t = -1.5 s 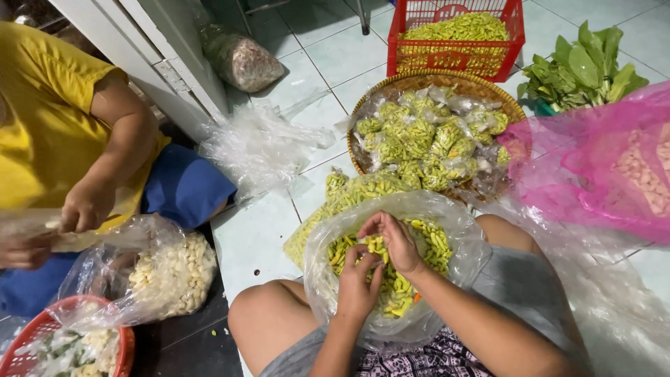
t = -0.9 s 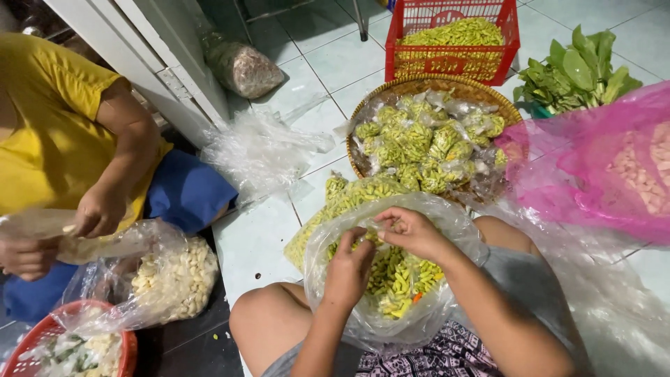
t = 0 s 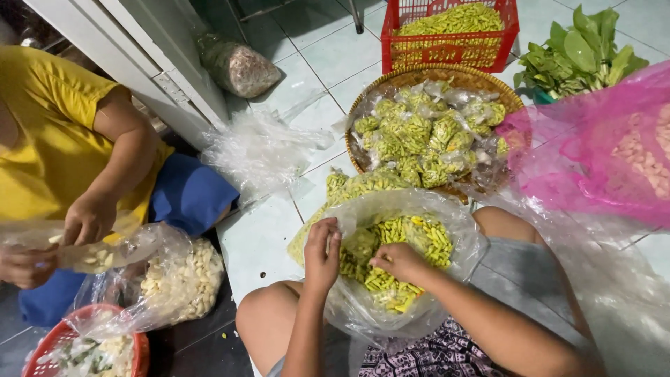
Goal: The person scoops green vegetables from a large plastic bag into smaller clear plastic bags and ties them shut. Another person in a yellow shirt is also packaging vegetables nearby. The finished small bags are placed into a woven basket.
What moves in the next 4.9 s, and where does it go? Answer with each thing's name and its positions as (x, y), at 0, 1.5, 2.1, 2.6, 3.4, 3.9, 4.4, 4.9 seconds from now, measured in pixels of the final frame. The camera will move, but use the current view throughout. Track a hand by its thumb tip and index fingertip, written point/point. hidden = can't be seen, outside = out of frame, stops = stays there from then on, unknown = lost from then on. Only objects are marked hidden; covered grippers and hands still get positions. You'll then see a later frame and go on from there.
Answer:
small clear plastic bag for chilies: (357, 247) (367, 254) (368, 244) (363, 233) (377, 291) (360, 295) (363, 250) (384, 279)
left hand: (335, 231)/(339, 237) (374, 260)/(373, 260) (362, 252)/(359, 257) (347, 233)/(349, 236) (378, 277)/(387, 301) (335, 280)/(350, 292) (350, 267)/(358, 283) (360, 282)/(371, 265)
right hand: (373, 260)/(376, 263) (380, 200)/(357, 223) (371, 227)/(373, 226) (372, 225)/(368, 187) (522, 174)/(525, 194) (353, 277)/(364, 281) (397, 283)/(398, 284) (380, 254)/(377, 258)

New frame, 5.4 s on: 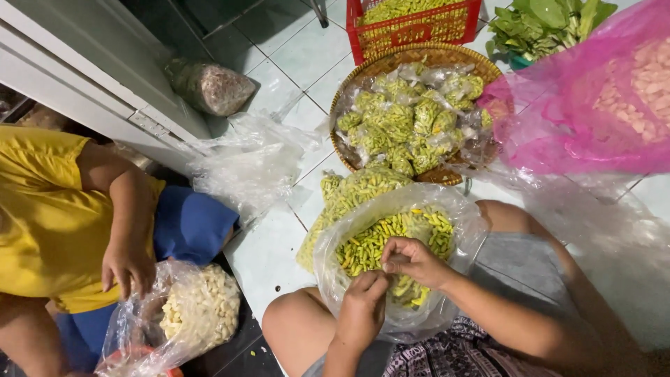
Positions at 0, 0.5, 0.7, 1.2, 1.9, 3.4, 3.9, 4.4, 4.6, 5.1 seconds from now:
small clear plastic bag for chilies: hidden hidden hidden hidden hidden (470, 180) (408, 269) (387, 240) (373, 236) (341, 284)
left hand: (388, 286)/(393, 280) (377, 278)/(371, 276) (379, 280)/(372, 276) (381, 274)/(375, 273) (381, 286)/(382, 286) unknown
right hand: (383, 267)/(385, 263) (381, 286)/(375, 273) (385, 278)/(382, 268) (387, 270)/(392, 251) (381, 276)/(381, 265) (472, 193)/(469, 187) (423, 260)/(416, 259) (390, 292)/(398, 281) (391, 304)/(402, 298) (396, 287)/(388, 285)

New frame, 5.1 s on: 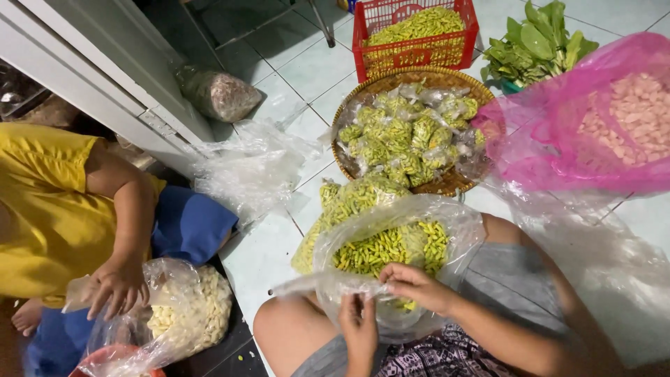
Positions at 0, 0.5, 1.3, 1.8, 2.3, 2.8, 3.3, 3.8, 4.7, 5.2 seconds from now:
large clear plastic bag of green chilies: (398, 260) (398, 260) (398, 260) (398, 260) (398, 260) (398, 260) (390, 267) (361, 250) (387, 265) (387, 265)
small clear plastic bag for chilies: (335, 285) (359, 272) (369, 282) (383, 289) (385, 286) (385, 290) (400, 342) (339, 312) (376, 285) (379, 284)
left hand: (369, 297)/(368, 301) (374, 293)/(374, 291) (379, 298)/(367, 306) (383, 302)/(380, 294) (392, 296)/(387, 291) (391, 302)/(380, 292) (376, 344)/(391, 333) (325, 324)/(337, 297) (376, 287)/(376, 297) (392, 295)/(384, 281)
right hand: (389, 289)/(381, 286) (389, 287)/(381, 272) (381, 305)/(384, 292) (390, 277)/(386, 275) (391, 278)/(390, 274) (398, 281)/(391, 273) (455, 280)/(442, 271) (429, 256)/(406, 253) (386, 274)/(382, 273) (393, 284)/(382, 279)

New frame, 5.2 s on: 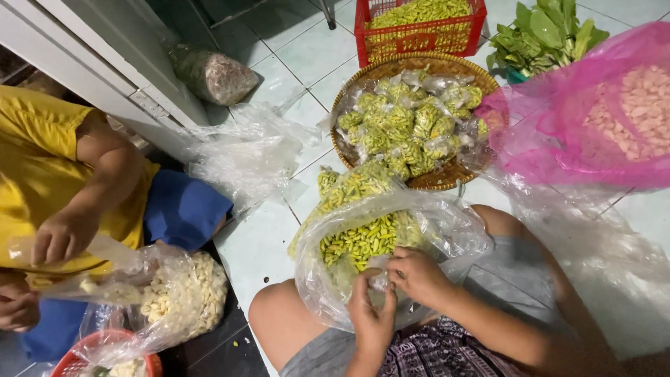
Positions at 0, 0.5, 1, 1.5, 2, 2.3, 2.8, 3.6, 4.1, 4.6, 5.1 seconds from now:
small clear plastic bag for chilies: (377, 274) (379, 277) (370, 265) (377, 275) (367, 256) (353, 249) (355, 255) (365, 256) (362, 246) (360, 252) (361, 253)
left hand: (390, 285)/(382, 272) (384, 310)/(390, 302) (363, 265)/(360, 275) (376, 277)/(376, 279) (363, 276)/(367, 273) (347, 283)/(358, 252) (352, 280)/(361, 271) (374, 273)/(372, 261) (371, 269)/(371, 262) (374, 260)/(369, 258) (377, 267)/(369, 261)
right hand: (390, 274)/(380, 269) (391, 283)/(391, 287) (381, 268)/(379, 266) (390, 260)/(390, 269) (372, 240)/(365, 240) (366, 200)/(368, 207) (363, 233)/(367, 222) (372, 247)/(368, 237) (369, 217)/(373, 208) (355, 228)/(359, 220) (363, 230)/(365, 224)

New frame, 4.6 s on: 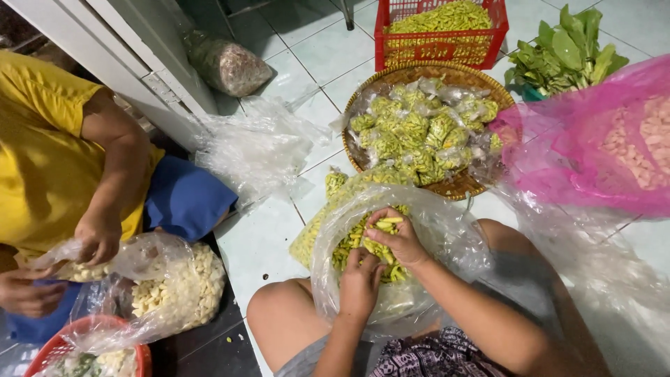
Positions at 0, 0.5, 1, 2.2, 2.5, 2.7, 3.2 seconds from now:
small clear plastic bag for chilies: (368, 257) (369, 257) (365, 257) (365, 245) (357, 242) (360, 247) (369, 247)
left hand: (383, 266)/(377, 263) (384, 272)/(377, 266) (376, 271)/(372, 271) (364, 261)/(364, 264) (356, 253)/(359, 242) (364, 266)/(366, 258) (367, 270)/(377, 253)
right hand: (368, 232)/(372, 224) (374, 234)/(378, 228) (371, 242)/(368, 239) (383, 220)/(375, 219) (371, 271)/(376, 252) (379, 244)/(374, 236) (402, 209)/(397, 216)

